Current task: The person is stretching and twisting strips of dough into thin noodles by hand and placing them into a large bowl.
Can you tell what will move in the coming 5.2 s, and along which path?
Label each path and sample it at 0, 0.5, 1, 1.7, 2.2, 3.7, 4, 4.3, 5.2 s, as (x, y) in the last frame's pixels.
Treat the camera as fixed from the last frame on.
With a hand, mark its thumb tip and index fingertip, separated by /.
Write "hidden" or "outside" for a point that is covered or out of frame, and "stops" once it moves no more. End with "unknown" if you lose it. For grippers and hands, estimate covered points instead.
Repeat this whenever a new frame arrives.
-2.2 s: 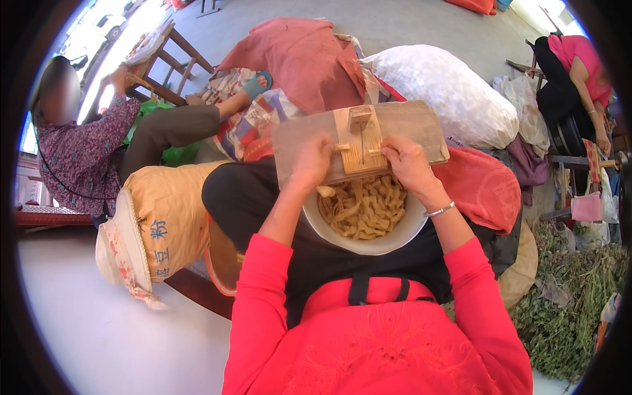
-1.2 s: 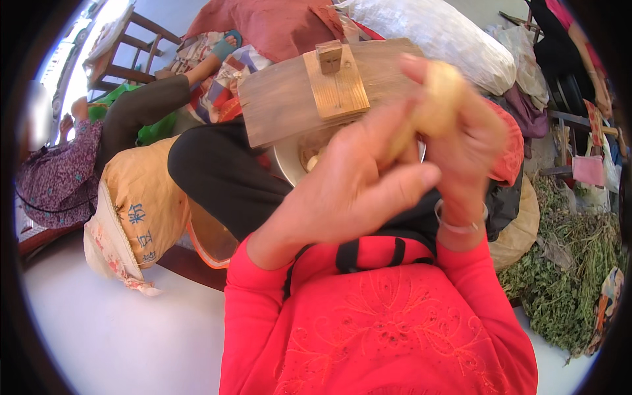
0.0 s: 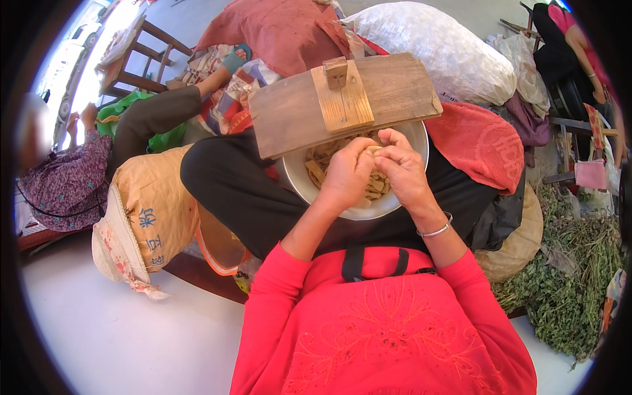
pale yellow dough strip: (373, 151) (369, 144) (364, 193) (384, 146) (380, 169) (383, 157) (371, 137) (346, 110) (376, 152)
left hand: (368, 156)/(372, 147) (365, 153)/(363, 133) (351, 129)/(352, 134) (373, 158)/(376, 154) (381, 180)/(382, 151) (364, 165)/(363, 161) (361, 143)/(361, 144) (330, 114)/(334, 112) (357, 158)/(365, 158)
right hand: (379, 156)/(376, 156) (384, 153)/(366, 151) (367, 210)/(361, 220) (386, 145)/(386, 144) (378, 166)/(366, 165) (401, 146)/(398, 143) (382, 131)/(378, 132) (366, 102)/(364, 105) (381, 117)/(387, 120)

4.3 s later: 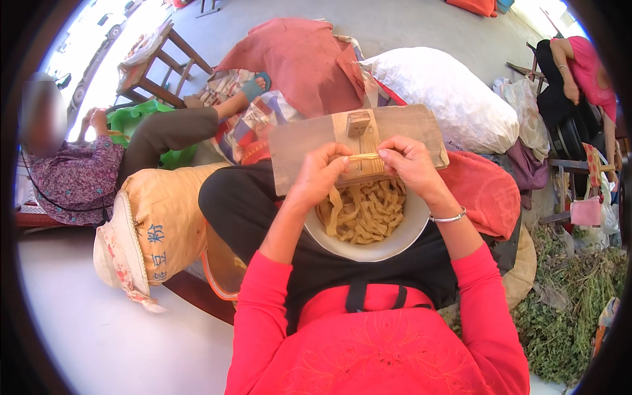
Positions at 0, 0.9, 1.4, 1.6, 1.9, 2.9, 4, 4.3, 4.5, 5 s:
pale yellow dough strip: (361, 157) (386, 200) (396, 183) (385, 190) (385, 206) (382, 211) (394, 202) (391, 213) (390, 212) (379, 200)
left hand: (346, 160)/(350, 158) (369, 206)/(375, 204) (403, 205)/(408, 187) (386, 205)/(388, 202) (376, 211)/(379, 200) (363, 218)/(362, 216) (382, 217)/(379, 218) (394, 225)/(385, 233) (377, 208)/(375, 228) (355, 194)/(352, 215)
right hand: (381, 151)/(378, 154) (393, 169)/(398, 171) (396, 183)/(389, 166) (390, 190)/(397, 193) (380, 203)/(377, 214) (413, 184)/(415, 169) (397, 208)/(393, 193) (399, 209)/(392, 196) (410, 204)/(398, 189) (406, 174)/(397, 166)

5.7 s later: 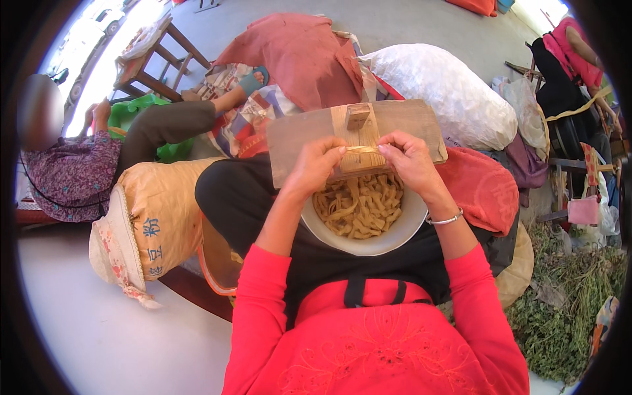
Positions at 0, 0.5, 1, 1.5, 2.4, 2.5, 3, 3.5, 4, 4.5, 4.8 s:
pale yellow dough strip: (361, 149) (356, 172) (371, 233) (387, 186) (385, 195) (384, 194) (381, 213) (361, 200) (359, 191) (363, 202) (367, 207)
left hand: (343, 149)/(346, 154) (345, 165)/(347, 169) (378, 189)/(377, 203) (387, 203)/(393, 197) (382, 204)/(382, 192) (380, 191)/(382, 189) (377, 223)/(369, 224) (353, 203)/(363, 217) (352, 190)/(363, 198) (359, 194)/(372, 199) (368, 216)/(375, 217)
right hand: (381, 148)/(380, 149) (371, 165)/(374, 160) (364, 240)/(361, 249) (386, 181)/(386, 169) (382, 206)/(378, 202) (385, 203)/(382, 200) (394, 194)/(393, 188) (393, 224)/(393, 205) (365, 259)/(353, 248) (367, 246)/(364, 243) (383, 241)/(376, 238)

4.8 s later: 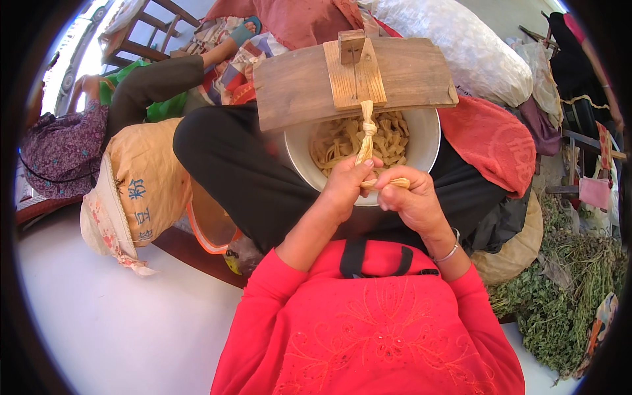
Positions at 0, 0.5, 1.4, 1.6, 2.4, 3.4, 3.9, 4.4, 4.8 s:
pale yellow dough strip: (366, 150) (380, 164) (364, 157) (366, 152) (377, 148) (374, 159) (365, 157) (389, 153) (372, 115)
left hand: (369, 161)/(376, 163) (368, 169)/(361, 167) (363, 161)/(364, 156) (360, 160)/(365, 153) (364, 152)/(366, 143) (368, 157)/(369, 156) (311, 151)/(310, 134) (376, 153)/(376, 150) (357, 116)/(356, 118)
right hand: (384, 188)/(376, 184) (374, 171)/(377, 165) (372, 161)/(365, 157) (369, 160)/(365, 155) (378, 156)/(372, 149) (376, 176)/(372, 172) (399, 162)/(400, 154) (404, 148)/(396, 148) (395, 115)/(393, 116)

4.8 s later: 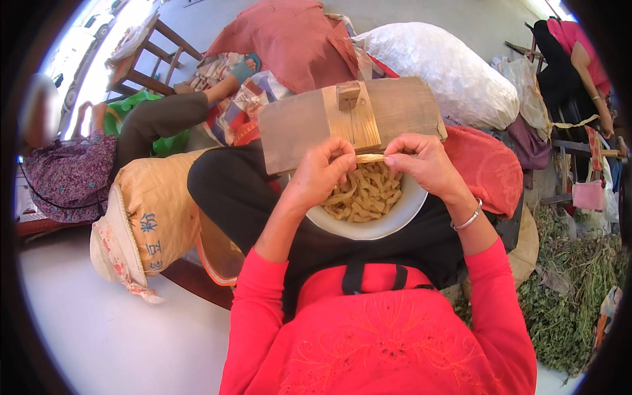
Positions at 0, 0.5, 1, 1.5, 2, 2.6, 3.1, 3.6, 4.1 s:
pale yellow dough strip: (368, 158) (378, 158) (358, 128) (331, 132) hidden hidden hidden hidden hidden
pale yellow dough strip: hidden hidden hidden hidden hidden (382, 355) (334, 233) (415, 226) (409, 163)
left hand: (355, 160)/(354, 161) (361, 160)/(361, 161) (341, 127)/(344, 128) (323, 131)/(325, 132) (360, 208)/(353, 208) outside/(386, 380) (283, 233)/(283, 219) (410, 234)/(404, 232) (412, 178)/(419, 165)
right hand: (389, 158)/(387, 158) (398, 150)/(392, 145) (376, 128)/(374, 128) (390, 136)/(391, 135) (391, 176)/(392, 173) (386, 323)/(370, 300) (425, 250)/(442, 247) (430, 209)/(438, 215) (404, 158)/(398, 144)

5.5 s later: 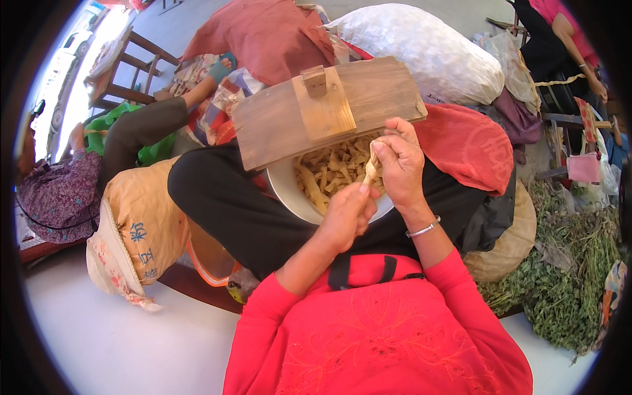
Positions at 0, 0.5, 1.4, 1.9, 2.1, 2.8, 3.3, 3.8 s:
pale yellow dough strip: (372, 170) (358, 170) (311, 116) (353, 165) (350, 195) (360, 143) (362, 170) (352, 165)
left hand: (363, 180)/(370, 195) (351, 175)/(349, 174) (306, 113)/(304, 116) (345, 160)/(349, 163) (351, 172)/(342, 180) (360, 161)/(362, 151) (356, 177)/(358, 158) (346, 152)/(356, 156)
right hand: (376, 146)/(376, 145) (364, 161)/(360, 152) (353, 113)/(351, 106) (353, 144)/(371, 149) (354, 196)/(371, 203) (359, 140)/(355, 130) (360, 167)/(352, 175) (360, 154)/(358, 151)

